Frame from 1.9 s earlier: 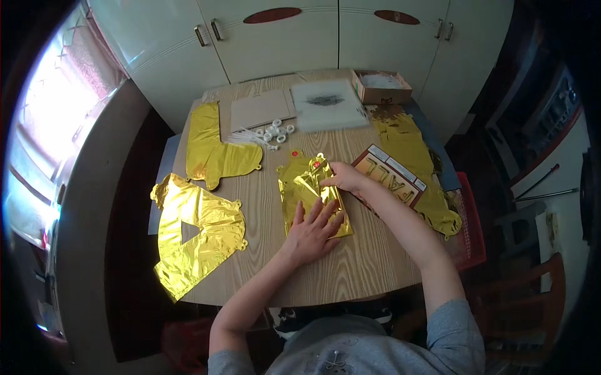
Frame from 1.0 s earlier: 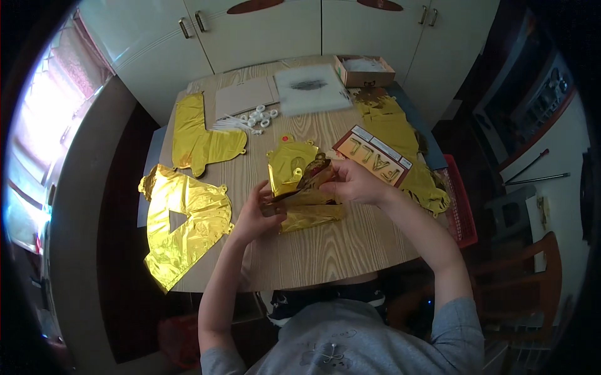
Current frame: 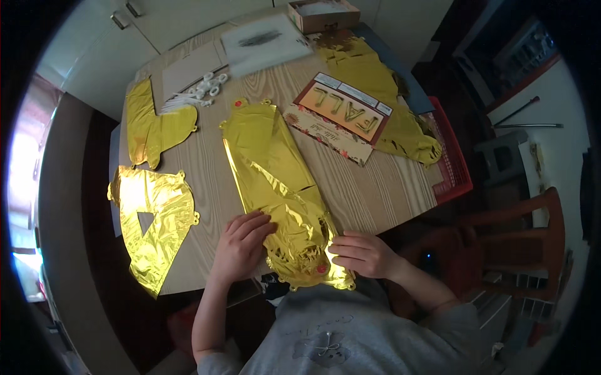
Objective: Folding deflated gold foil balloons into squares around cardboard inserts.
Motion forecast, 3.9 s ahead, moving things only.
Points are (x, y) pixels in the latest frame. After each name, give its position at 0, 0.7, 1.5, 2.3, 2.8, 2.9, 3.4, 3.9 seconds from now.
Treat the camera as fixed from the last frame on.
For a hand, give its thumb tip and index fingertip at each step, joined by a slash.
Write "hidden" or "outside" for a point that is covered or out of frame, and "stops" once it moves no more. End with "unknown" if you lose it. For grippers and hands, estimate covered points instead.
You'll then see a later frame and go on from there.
left hand: (263, 239)/(271, 224) (287, 224)/(286, 189) (290, 225)/(288, 188) unknown
right hand: (344, 262)/(337, 260) (342, 262)/(337, 256) (341, 256)/(337, 249) (342, 233)/(331, 220) (353, 251)/(335, 245) (356, 255)/(339, 251) (343, 258)/(343, 256) (341, 255)/(336, 249)

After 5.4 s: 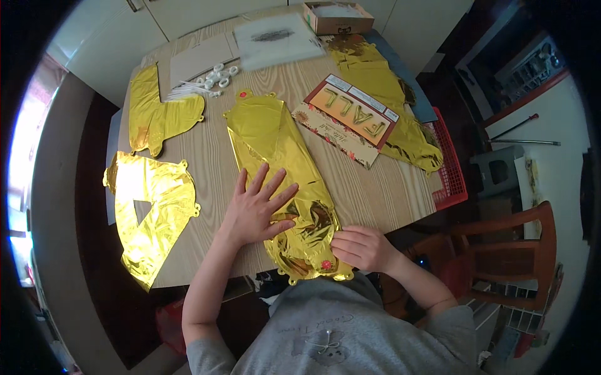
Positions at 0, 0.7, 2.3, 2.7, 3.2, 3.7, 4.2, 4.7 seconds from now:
long gold foil balloon with red valves: (287, 185) (285, 184) (295, 216) stops
printed FALL cardboard insert: (346, 121) (346, 121) (306, 128) (264, 145) (269, 156) (273, 158) stops
right hand: (343, 255)/(336, 248) (342, 256)/(335, 247) (320, 72)/(308, 67) (293, 97)/(294, 58) (300, 158)/(296, 137) (305, 157)/(303, 141) (347, 250)/(314, 223) (335, 236)/(321, 229)

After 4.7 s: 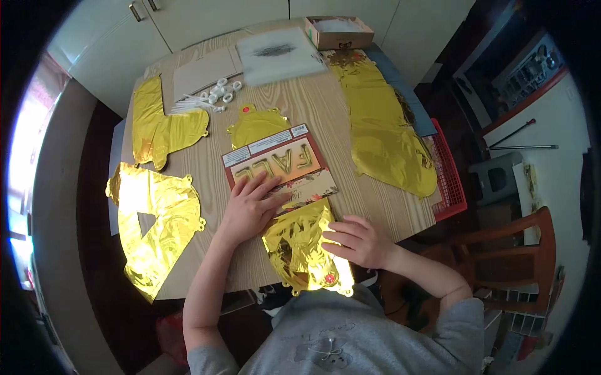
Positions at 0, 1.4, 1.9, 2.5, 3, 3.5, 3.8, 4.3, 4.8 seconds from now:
left hand: (275, 207)/(287, 195) (264, 202)/(279, 187) (268, 257)/(276, 243) (275, 278)/(278, 260) (276, 279)/(279, 259) (278, 282)/(288, 267) stops
right hand: (338, 250)/(325, 243) (347, 249)/(334, 248) (351, 262)/(346, 247) (349, 261)/(341, 246) (346, 260)/(337, 248) (342, 263)/(336, 248) (342, 263)/(338, 237) (343, 263)/(339, 241) (346, 270)/(339, 245)

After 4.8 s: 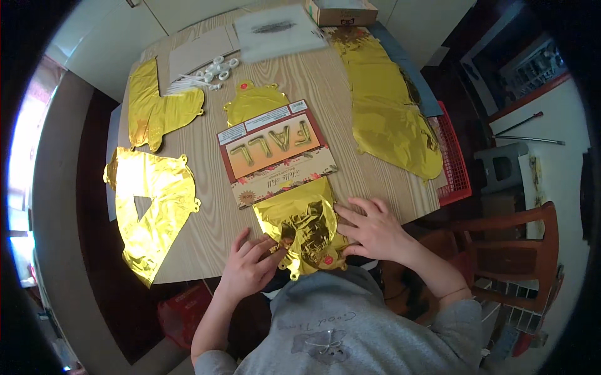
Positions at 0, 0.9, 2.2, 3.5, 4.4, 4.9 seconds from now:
long gold foil balloon with red valves: (297, 211) (294, 212) (273, 162) (269, 157) stops
left hand: (275, 264)/(284, 250) (262, 191)/(269, 172) (236, 201)/(237, 193) (326, 237)/(314, 194) (321, 209)/(298, 171) unknown
right hand: (345, 253)/(338, 226) (333, 238)/(318, 234) (288, 154)/(286, 139) (280, 141)/(284, 118) (277, 137)/(280, 113) (295, 156)/(288, 107)

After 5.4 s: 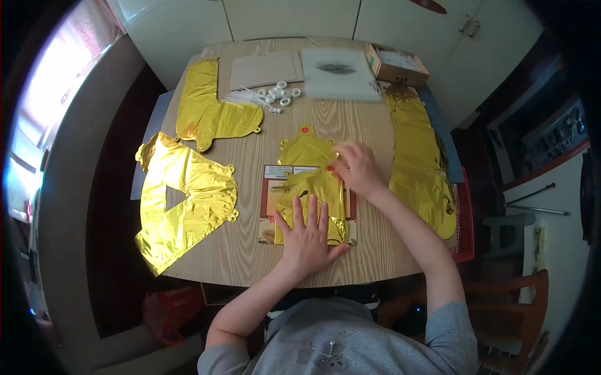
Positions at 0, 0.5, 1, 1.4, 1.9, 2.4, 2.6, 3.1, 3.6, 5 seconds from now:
long gold foil balloon with red valves: (310, 187) (308, 188) (308, 189) (308, 193) (309, 223) (314, 223) (314, 225) (312, 219) (311, 216) (317, 224)
printed FALL cardboard insert: (270, 202) (270, 202) (270, 202) (270, 206) (268, 234) (275, 230) (356, 185) (398, 186) stops
left hand: (347, 245)/(322, 204) (349, 250)/(322, 202) (344, 248)/(317, 202) (344, 250)/(317, 207) (338, 276)/(318, 241) (336, 274)/(319, 239) (336, 273)/(317, 239) (335, 274)/(320, 241) (337, 276)/(321, 242) (349, 277)/(329, 240)
right hand: (331, 162)/(337, 148) (336, 241)/(326, 189) (336, 241)/(327, 184) (335, 220)/(334, 164) (342, 210)/(341, 193) (350, 200)/(350, 200) (402, 156)/(399, 160) (440, 177)/(440, 176) (336, 261)/(328, 237) (288, 206)/(295, 204)

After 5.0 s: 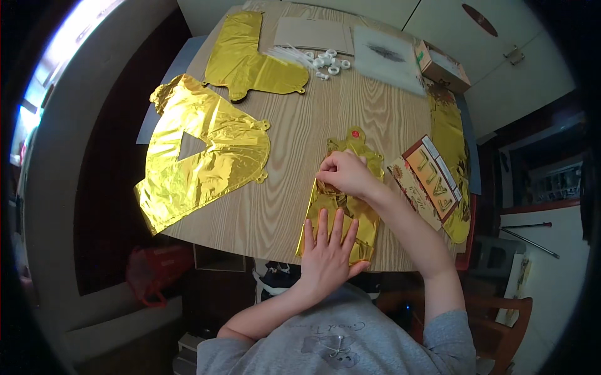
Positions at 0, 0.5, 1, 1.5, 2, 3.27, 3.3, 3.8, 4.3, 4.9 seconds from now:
long gold foil balloon with red valves: (346, 202) (344, 198) (342, 201) (342, 194) (344, 194) (336, 200) stops
right hand: (318, 176)/(324, 176) (309, 197)/(317, 165) (308, 187)/(319, 149) (312, 159)/(324, 136) (367, 236)/(365, 221) (370, 248)/(377, 242) (368, 249)/(376, 245) (361, 233)/(369, 231) (360, 201)/(362, 192) (355, 191)/(357, 186)

